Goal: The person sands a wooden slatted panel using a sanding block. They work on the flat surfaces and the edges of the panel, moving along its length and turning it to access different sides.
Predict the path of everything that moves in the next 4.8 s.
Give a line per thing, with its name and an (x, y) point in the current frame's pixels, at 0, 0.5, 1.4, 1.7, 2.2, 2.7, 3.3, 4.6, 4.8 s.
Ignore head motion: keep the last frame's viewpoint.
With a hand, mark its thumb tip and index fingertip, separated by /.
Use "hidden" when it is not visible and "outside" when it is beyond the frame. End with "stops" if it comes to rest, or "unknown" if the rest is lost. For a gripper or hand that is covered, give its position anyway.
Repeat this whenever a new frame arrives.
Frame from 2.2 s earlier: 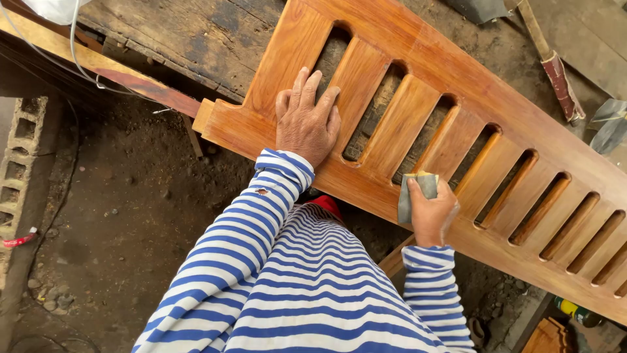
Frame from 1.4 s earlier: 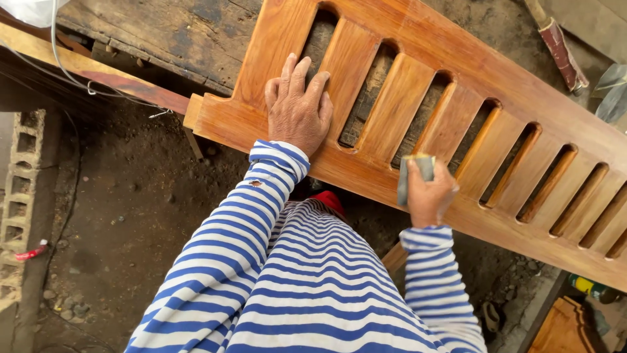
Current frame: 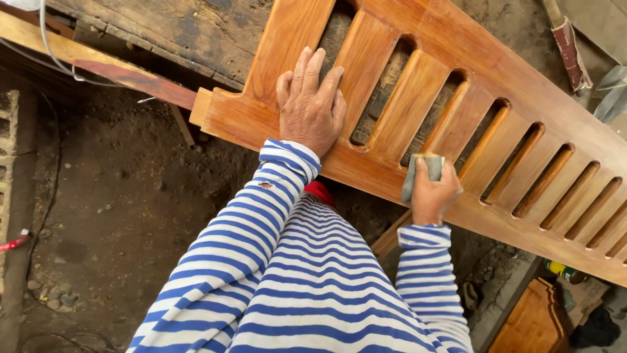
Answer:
folded grey sandpaper block: (420, 174) (462, 109) (445, 146) (458, 119) (429, 168) (472, 89) (435, 155) (439, 156) (431, 176)
left hand: (334, 92)/(341, 72) (334, 89)/(335, 65) (335, 83)/(330, 59) (336, 84)/(331, 60) (335, 82)/(328, 63) (335, 84)/(330, 66) stops
right hand: (420, 158)/(425, 163) (462, 94)/(471, 99) (442, 131)/(451, 132) (456, 106)/(468, 113) (425, 153)/(434, 160) (466, 73)/(491, 94) (433, 139)/(437, 145) (438, 143)/(449, 157) (431, 159)/(440, 176)

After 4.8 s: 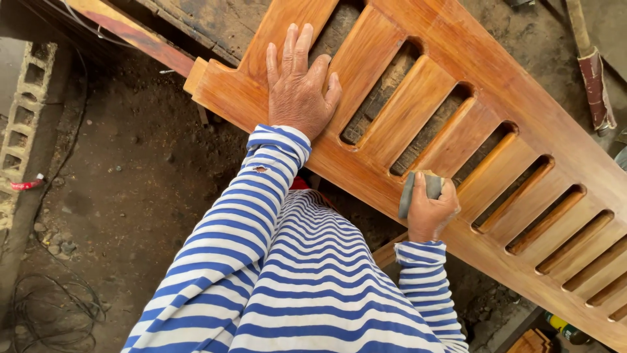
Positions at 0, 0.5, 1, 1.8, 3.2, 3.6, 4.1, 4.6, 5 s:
folded grey sandpaper block: (418, 190) (476, 111) (477, 105) (461, 133) (465, 121) (425, 174) (476, 161) (362, 187) (365, 198)
left hand: (332, 76)/(328, 62) (331, 77)/(327, 63) (332, 76)/(329, 62) (330, 75)/(327, 60) (332, 73)/(328, 63) (332, 75)/(330, 61) (343, 91)/(340, 59) (375, 189)/(374, 172) (380, 180)/(384, 183)
right hand: (422, 173)/(427, 192) (484, 95)/(491, 107) (480, 87)/(497, 114) (465, 114)/(474, 133) (467, 101)/(477, 112) (428, 155)/(430, 175) (498, 150)/(493, 157) (380, 182)/(377, 178) (377, 198)/(376, 201)

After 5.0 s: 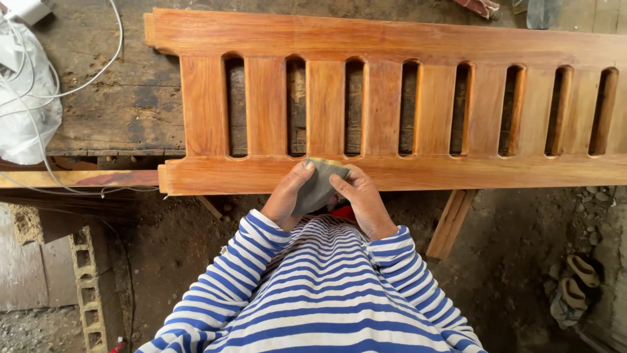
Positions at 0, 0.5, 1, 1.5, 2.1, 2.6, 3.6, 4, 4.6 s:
folded grey sandpaper block: (319, 183) (368, 199) (361, 157) (346, 151) (333, 147) (334, 104) (326, 115) (324, 69) (324, 71)
left hand: (318, 162)/(328, 164) (368, 178)/(374, 186) (386, 158)/(356, 140) (362, 132)/(330, 134) (343, 132)/(327, 144) (341, 88)/(330, 97) (334, 102)/(320, 110) (335, 62)/(321, 68) (335, 59)/(319, 67)
right hand: (328, 178)/(330, 180) (371, 200)/(376, 193) (418, 177)/(425, 168) (474, 133)/(476, 135) (471, 132)/(472, 139) (471, 131)/(471, 136) (555, 94)/(550, 92) (518, 94)/(552, 74) (518, 97)/(549, 75)

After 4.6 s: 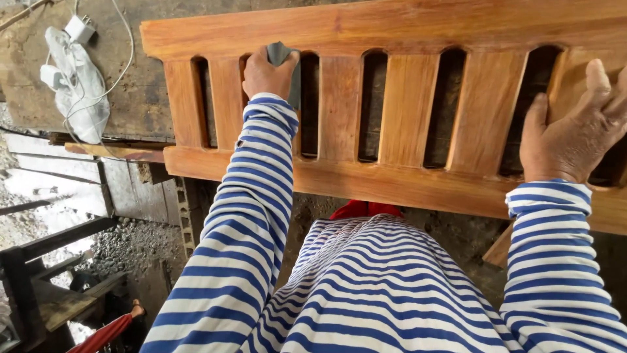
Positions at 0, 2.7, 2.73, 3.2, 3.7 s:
folded grey sandpaper block: (285, 67) (300, 96) (300, 87) (294, 143) (292, 102)
left hand: (295, 53)/(281, 62) (308, 90)/(300, 94) (308, 85)/(297, 88) (302, 129)/(292, 139) (296, 94)/(290, 94)

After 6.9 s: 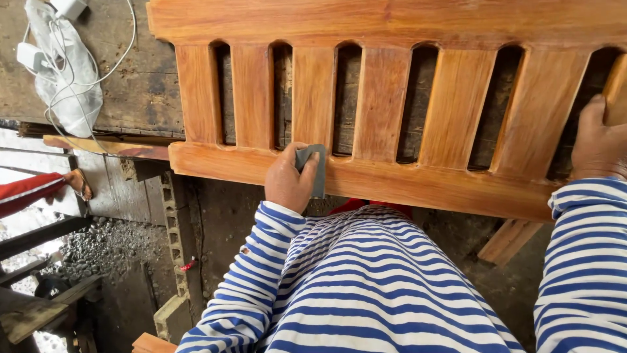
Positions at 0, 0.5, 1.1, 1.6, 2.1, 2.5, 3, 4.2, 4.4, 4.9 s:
folded grey sandpaper block: (312, 165) (313, 161) (332, 164) (353, 162) (378, 86) (378, 120) (368, 144) (409, 93) (400, 130) (410, 62)
left hand: (315, 154)/(310, 158) (315, 153)/(307, 149) (331, 173)/(326, 147) (353, 157)/(344, 160) (370, 79)/(367, 90) (369, 113)/(364, 120) (364, 131)/(357, 144) (413, 71)/(390, 102) (406, 107)/(387, 131) (414, 40)/(396, 72)
right hand: (603, 96)/(609, 96) (607, 94)/(605, 95) (607, 95)/(611, 104) (606, 93)/outside unknown

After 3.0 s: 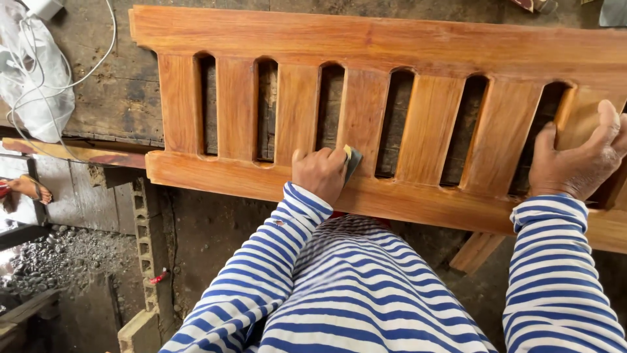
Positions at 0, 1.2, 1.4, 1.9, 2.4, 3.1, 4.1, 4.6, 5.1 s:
folded grey sandpaper block: (350, 161) (388, 116) (380, 149) (389, 86) (386, 129) (383, 155) (377, 153) (388, 99) (368, 216)
left hand: (346, 148)/(339, 161) (392, 96)/(371, 123) (386, 128)/(368, 149) (393, 67)/(376, 94) (391, 112)/(373, 135) (386, 134)/(368, 158) (384, 137)/(363, 155) (392, 84)/(376, 102) (372, 208)/(358, 213)
right hand: (554, 126)/(603, 104) (552, 127)/(611, 103) (555, 126)/(617, 101) (556, 127)/(617, 100) (556, 128)/(621, 100) (555, 133)/(617, 106) (557, 133)/(618, 106) (557, 129)/(613, 104) (466, 208)/(467, 196)

